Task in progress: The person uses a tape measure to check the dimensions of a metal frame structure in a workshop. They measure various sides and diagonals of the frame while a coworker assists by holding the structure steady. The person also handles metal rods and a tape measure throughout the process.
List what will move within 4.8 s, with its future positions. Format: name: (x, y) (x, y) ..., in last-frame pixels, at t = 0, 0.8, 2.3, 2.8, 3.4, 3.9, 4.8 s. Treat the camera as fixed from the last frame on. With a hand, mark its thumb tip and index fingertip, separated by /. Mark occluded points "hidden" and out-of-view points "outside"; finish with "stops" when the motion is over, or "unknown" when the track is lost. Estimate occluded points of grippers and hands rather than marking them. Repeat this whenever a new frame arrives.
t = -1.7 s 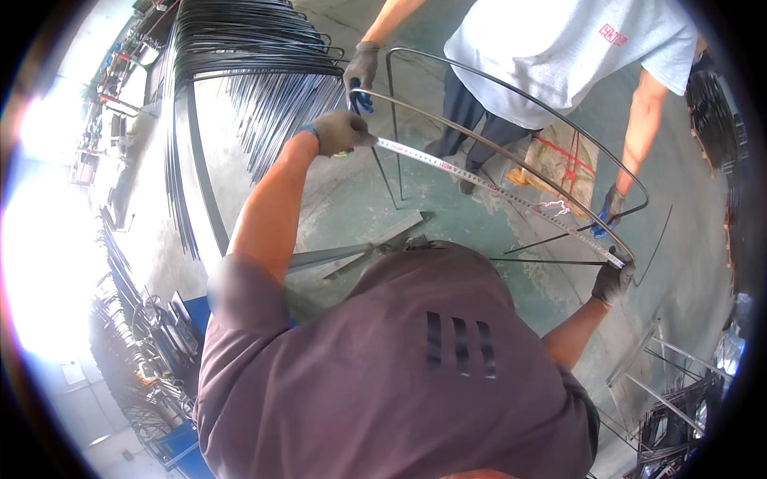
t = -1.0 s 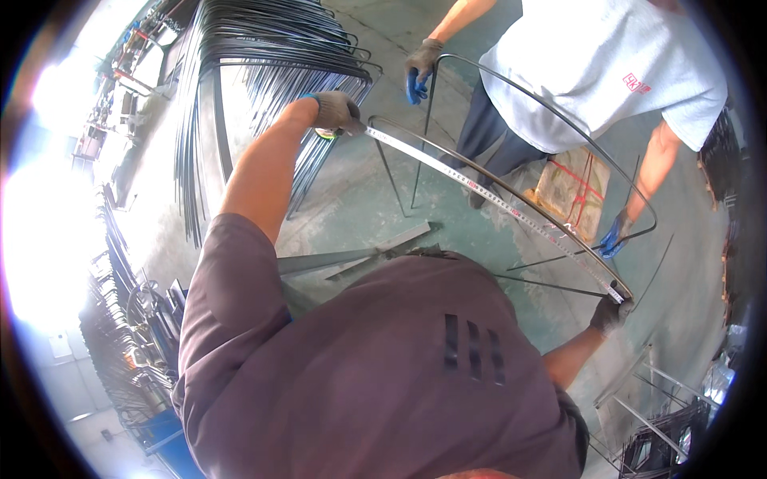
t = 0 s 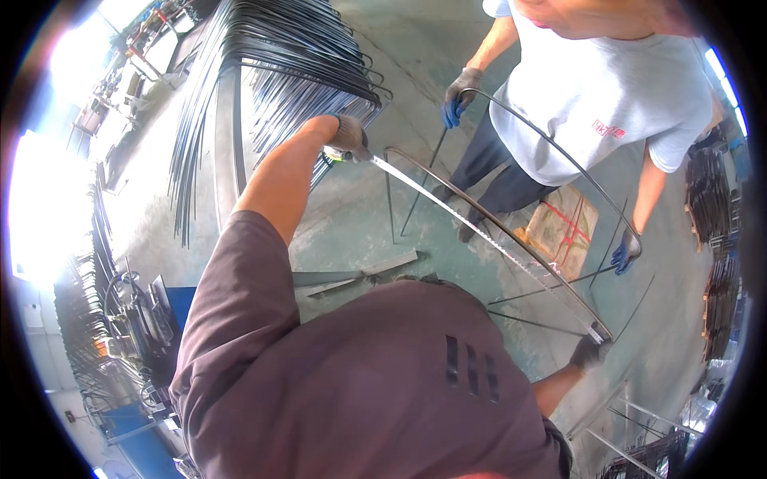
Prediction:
green tape measure: (337, 153) (338, 145) (333, 177) (368, 258) (392, 318) (409, 294) (443, 318)
U-shaped bent metal rod: (509, 234) (509, 228) (522, 257) (526, 325) (495, 351) (538, 432) outside
left hand: (364, 161)/(357, 158) (364, 153)/(357, 153) (349, 193)/(342, 186) (390, 274)/(380, 265) (407, 331)/(402, 319) (418, 317)/(414, 309) (444, 340)/(441, 324)
right hand: (611, 345)/(605, 334) (609, 341)/(606, 329) (593, 311)/(610, 305) (523, 338)/(525, 338) (510, 373)/(514, 375) (530, 452)/(529, 455) outside

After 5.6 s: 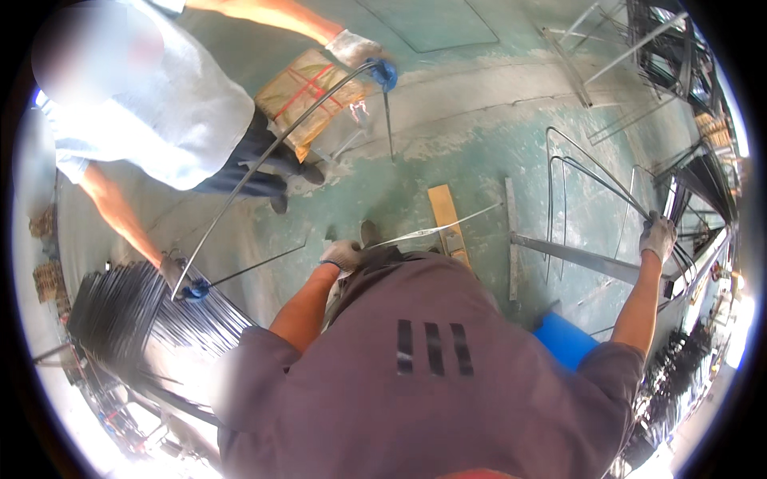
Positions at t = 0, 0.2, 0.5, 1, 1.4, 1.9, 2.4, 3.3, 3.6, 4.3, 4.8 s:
green tape measure: (346, 261) (334, 254) (336, 262) (356, 268) (366, 256) (342, 286) (318, 290) (360, 202) (384, 143) (423, 54) (507, 28)
U-shaped bent metal rod: (629, 198) (640, 209) (641, 187) (658, 233) (661, 229) (631, 206) stops
U-shaped bent metal rod: (254, 165) (254, 165) (254, 165) (254, 165) (254, 165) (254, 165) (223, 154) outside outside (393, 18) (393, 18)
left hand: (366, 254)/(358, 253) (352, 249)/(343, 251) (352, 256)/(343, 256) (374, 264)/(364, 263) (385, 256)/(375, 254) (360, 278)/(351, 276) (331, 276)/(327, 282) (377, 192)/(369, 197) (399, 137)/(392, 144) (437, 53)/(426, 61) (518, 32)/(510, 36)
right hand: (652, 224)/(653, 215) (658, 228)/(658, 221) (658, 205)/(660, 200) (670, 259)/(681, 257) (671, 251)/(680, 251) (346, 116)/(330, 88) (273, 114)/(287, 104) outside outside outside (602, 49)/(604, 51)

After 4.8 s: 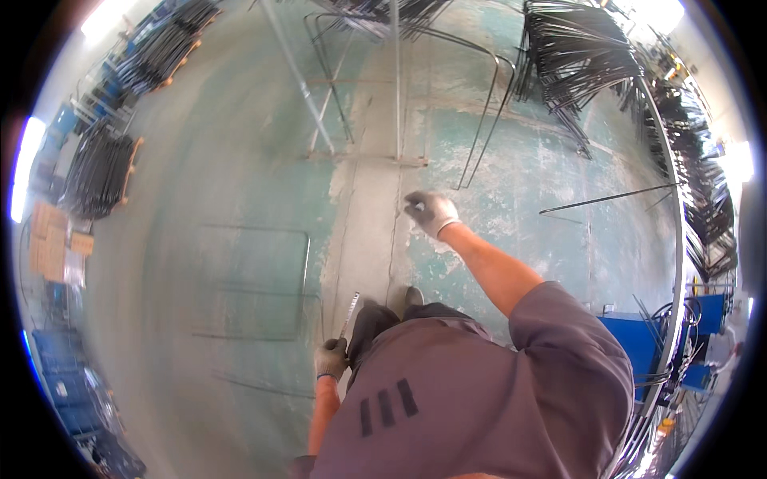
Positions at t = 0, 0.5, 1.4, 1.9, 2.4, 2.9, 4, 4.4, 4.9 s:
green tape measure: (337, 350) (334, 234) (354, 191) (365, 175) (361, 197) (439, 196) (525, 221) (565, 238) (505, 259)
pair of U-shaped metal rods: (413, 29) (401, 19) (505, 15) (520, 45) (514, 119) (502, 134) (584, 190) (631, 234) (635, 237)
left hand: (346, 340)/(347, 344) (343, 228)/(341, 235) (369, 188)/(363, 193) (378, 180)/(372, 181) (380, 189)/(374, 199) (463, 173)/(462, 191) (561, 204)/(548, 222) (606, 219)/(608, 250) (546, 247)/(529, 271)
right hand: (408, 210)/(408, 201) (469, 61)/(475, 51) (553, 84)/(561, 93) (539, 129)/(536, 142) (487, 201)/(489, 200) (463, 221)/(463, 214) (458, 301)/(496, 274) (489, 290)/(506, 286) (582, 272)/(571, 270)

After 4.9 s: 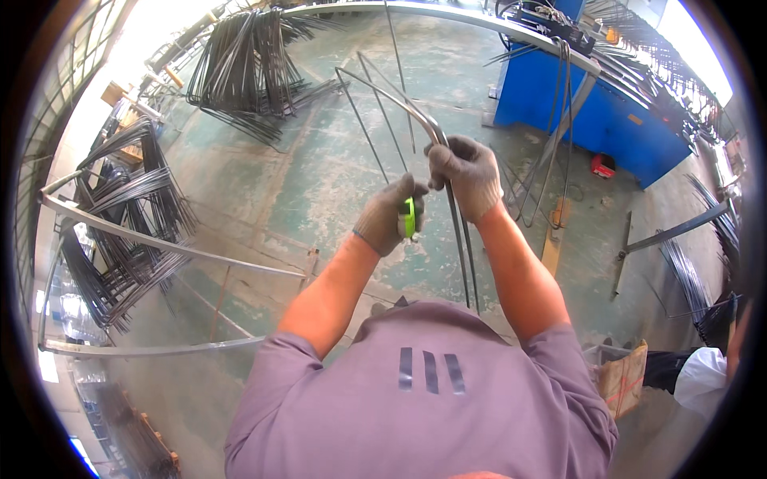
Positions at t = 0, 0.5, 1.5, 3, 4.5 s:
green tape measure: (407, 218) (370, 236) (434, 224) (430, 223) (545, 362)
pair of U-shaped metal rods: (393, 98) (458, 154) (485, 236) (475, 264) (538, 407)
left hand: (404, 175)/(424, 194) (364, 204)/(379, 215) (444, 183)/(459, 200) (452, 201)/(454, 209) (572, 373)/(561, 378)
right hand: (431, 148)/(430, 154) (442, 136)/(433, 144) (535, 331)/(523, 336) (523, 366)/(510, 369) outside

